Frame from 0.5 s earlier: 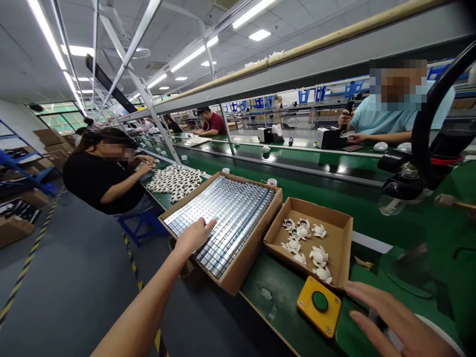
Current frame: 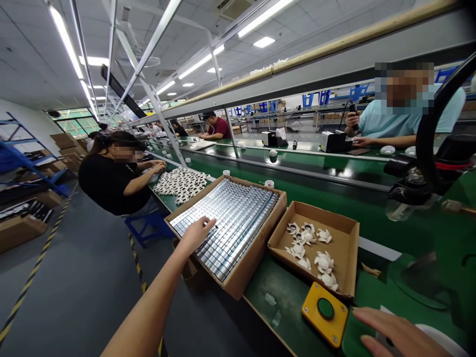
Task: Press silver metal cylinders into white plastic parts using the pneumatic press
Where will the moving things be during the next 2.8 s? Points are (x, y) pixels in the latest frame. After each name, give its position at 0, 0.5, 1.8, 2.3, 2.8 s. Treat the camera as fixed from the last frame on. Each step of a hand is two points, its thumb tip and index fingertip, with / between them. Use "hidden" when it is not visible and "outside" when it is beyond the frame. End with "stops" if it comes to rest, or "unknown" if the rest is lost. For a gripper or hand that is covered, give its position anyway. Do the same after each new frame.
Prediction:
stack of silver metal cylinders: hidden (271, 267) hidden hidden (372, 345)
left hand: (215, 218)/(212, 225) (269, 245)/(290, 261) unknown

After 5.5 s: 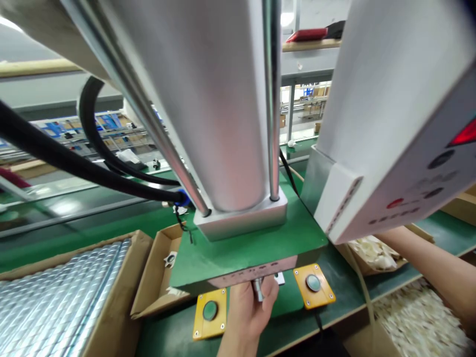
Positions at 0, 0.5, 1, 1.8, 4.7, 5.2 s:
stack of silver metal cylinders: (258, 289) (253, 294) (231, 307) hidden (257, 290) (222, 307)
left hand: (261, 259)/(259, 274) (252, 260)/(257, 286) (231, 273)/(239, 288) (207, 312)/(210, 303) (265, 258)/(257, 271) (226, 274)/(229, 289)

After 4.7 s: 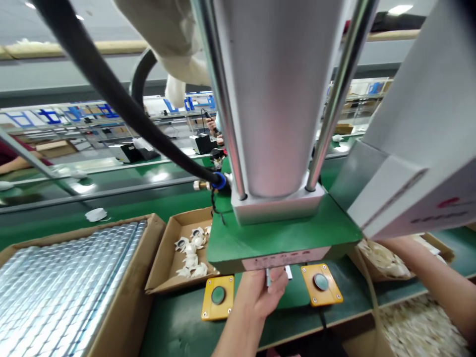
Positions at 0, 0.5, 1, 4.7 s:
stack of silver metal cylinders: (269, 279) (233, 290) (219, 315) hidden
left hand: (278, 250)/(268, 261) (237, 261)/(240, 275) (221, 276)/(228, 275) (228, 276)/(231, 282)

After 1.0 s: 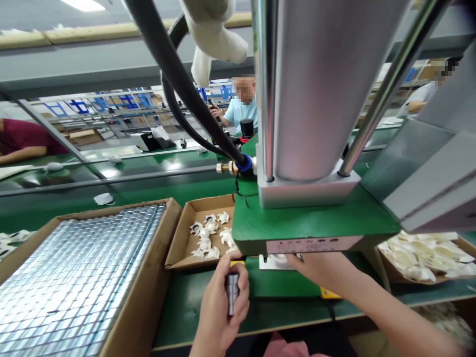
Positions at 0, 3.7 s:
right hand: (297, 254)/(286, 250) (301, 246)/(276, 246)

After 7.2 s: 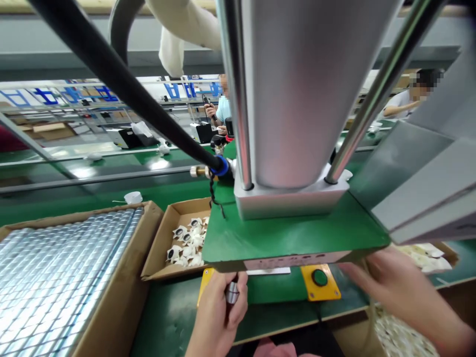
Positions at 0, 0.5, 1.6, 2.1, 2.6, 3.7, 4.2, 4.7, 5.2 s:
stack of silver metal cylinders: (232, 292) (227, 289) hidden hidden hidden (271, 252) (259, 265) (224, 302) (211, 307)
white plastic part: hidden hidden hidden hidden hidden hidden (326, 238) (265, 250) (268, 252)
left hand: (238, 268)/(242, 288) (223, 276)/(234, 276) unknown
right hand: (339, 258)/(334, 249) (283, 258)/(277, 259) unknown

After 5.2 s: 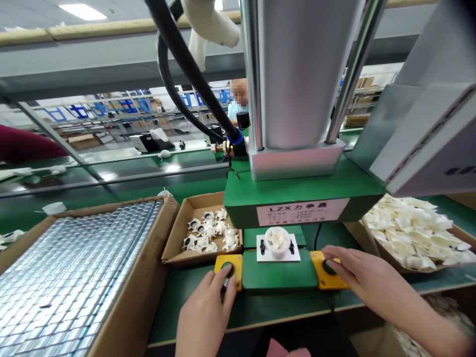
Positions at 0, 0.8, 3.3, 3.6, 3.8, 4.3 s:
stack of silver metal cylinders: (224, 288) (239, 268) hidden hidden hidden hidden
white plastic part: (277, 240) (312, 249) hidden hidden hidden hidden
white plastic part: hidden hidden hidden (354, 211) (283, 238) (276, 239)
left hand: (231, 280)/(230, 267) (244, 266)/(242, 259) (272, 235)/(278, 232) (249, 232)/(250, 228) (245, 240)/(246, 233) (228, 255)/(231, 251)
right hand: (333, 264)/(323, 254) (301, 244)/(296, 225) unknown

